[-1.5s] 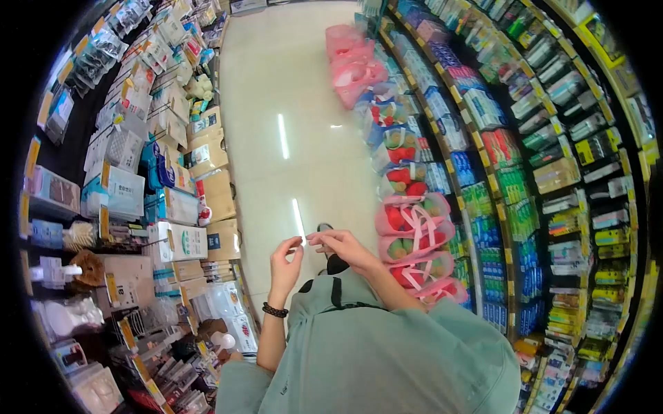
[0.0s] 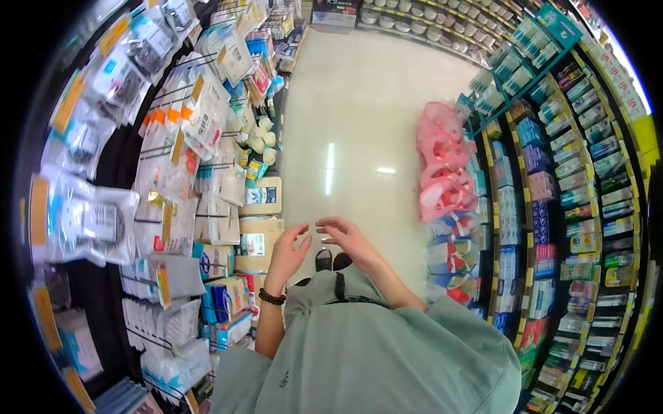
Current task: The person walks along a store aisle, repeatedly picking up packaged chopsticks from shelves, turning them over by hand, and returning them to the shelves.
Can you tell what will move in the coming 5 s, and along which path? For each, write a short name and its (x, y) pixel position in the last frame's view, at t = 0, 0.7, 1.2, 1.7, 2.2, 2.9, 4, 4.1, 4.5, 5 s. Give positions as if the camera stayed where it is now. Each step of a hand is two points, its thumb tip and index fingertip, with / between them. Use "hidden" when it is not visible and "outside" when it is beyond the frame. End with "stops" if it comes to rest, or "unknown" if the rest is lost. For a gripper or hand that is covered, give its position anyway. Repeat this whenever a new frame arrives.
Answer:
left hand: (309, 238)/(307, 225) (341, 106)/(341, 102) (348, 68)/(348, 68) (338, 21)/(337, 22) (343, 10)/(343, 12) outside outside outside outside outside
right hand: (327, 226)/(320, 221) (373, 81)/(365, 81) (367, 50)/(361, 52) (359, 14)/(353, 17) (359, 3)/(354, 5) outside outside outside outside outside

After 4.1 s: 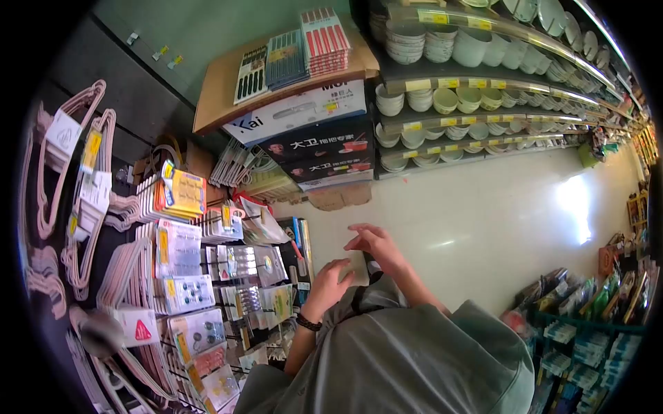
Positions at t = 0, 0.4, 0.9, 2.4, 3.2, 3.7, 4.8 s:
pack of black chopsticks with gold bands: (252, 72) (252, 72) (252, 72) (245, 132) (326, 329) (434, 385) outside
left hand: (352, 274)/(348, 260) (336, 192)/(333, 181) (261, 93)/(247, 85) (264, 149)/(238, 147) (369, 315)/(343, 356) (449, 385)/(430, 386) outside
right hand: (361, 231)/(349, 234) (347, 169)/(336, 174) (303, 112)/(296, 115) (259, 130)/(248, 138) (359, 328)/(356, 333) (434, 386)/(432, 405) outside

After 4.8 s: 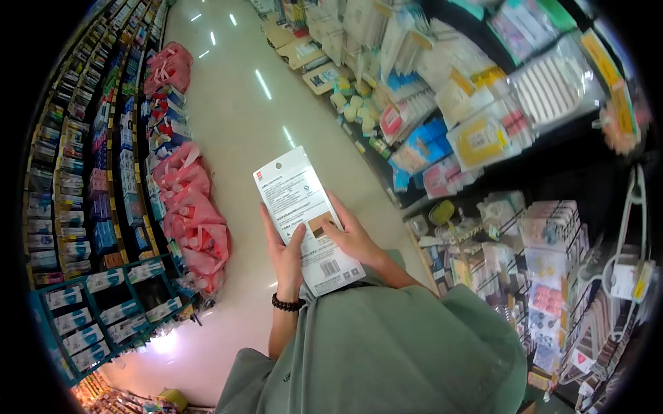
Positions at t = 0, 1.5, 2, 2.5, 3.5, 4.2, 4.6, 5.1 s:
pack of black chopsticks with gold bands: (308, 220) (221, 28) (216, 15) (201, 2) outside outside outside outside
left hand: (303, 228)/(268, 205) (214, 42)/(201, 39) (211, 25)/(201, 26) (197, 10)/(190, 11) outside outside outside outside
right hand: (323, 223)/(322, 192) (231, 30)/(232, 22) (225, 16)/(228, 11) (208, 3)/outside outside outside outside outside

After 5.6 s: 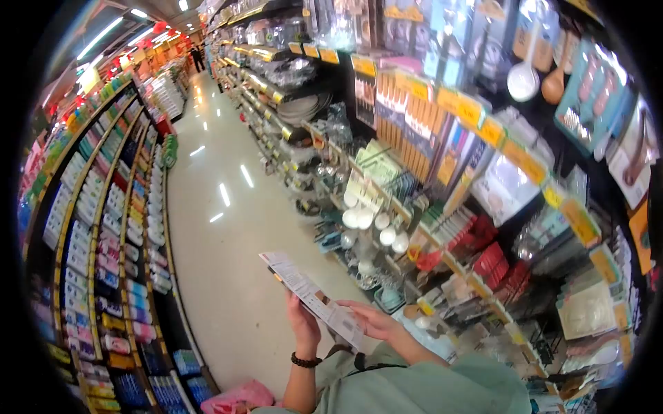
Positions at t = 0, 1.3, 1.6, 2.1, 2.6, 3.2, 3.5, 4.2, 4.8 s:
pack of black chopsticks with gold bands: (314, 300) (328, 97) (338, 87) (353, 83) (362, 92) hidden hidden hidden hidden
left hand: (294, 297)/(295, 279) (339, 98)/(326, 81) (341, 96)/(332, 77) (363, 89)/(354, 70) (365, 97)/(356, 85) (383, 327)/(403, 326) (375, 403)/(387, 408) outside unknown
right hand: (351, 306)/(335, 303) (342, 144)/(332, 139) (347, 141)/(341, 135) (330, 159)/(334, 154) (347, 204)/(349, 197) (403, 367)/(410, 353) outside outside unknown

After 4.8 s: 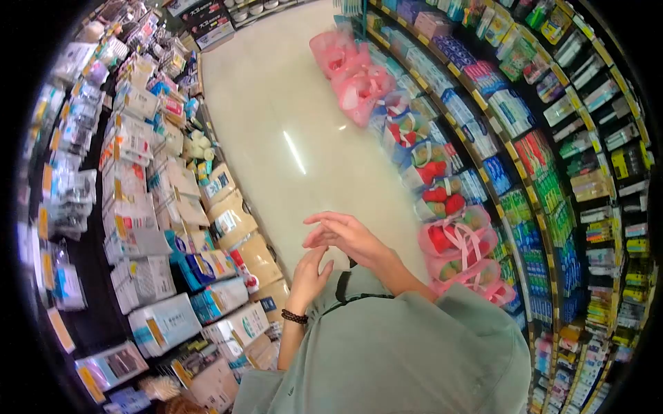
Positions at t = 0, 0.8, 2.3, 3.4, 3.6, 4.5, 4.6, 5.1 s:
left hand: (330, 262)/(325, 247) (263, 94)/(261, 86) (211, 24)/(210, 23) (194, 3)/(194, 2) outside outside stops
right hand: (323, 221)/(305, 229) (260, 64)/(252, 71) (211, 8)/(208, 12) outside outside outside stops

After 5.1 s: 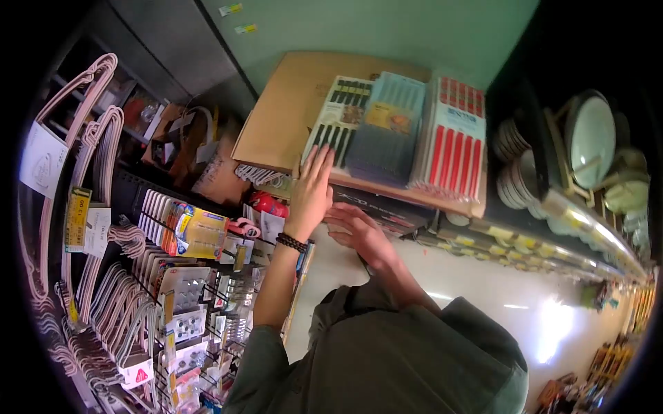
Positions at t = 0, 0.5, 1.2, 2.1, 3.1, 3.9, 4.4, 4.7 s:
pack of black chopsticks with gold bands: (338, 121) (323, 160) (270, 308) outside outside outside outside outside
left hand: (325, 186)/(331, 151) (310, 218)/(309, 200) (305, 358)/(275, 356) outside outside outside outside outside
right hand: (349, 216)/(337, 206) (324, 202)/(311, 198) (316, 347)/(301, 346) outside outside outside outside outside

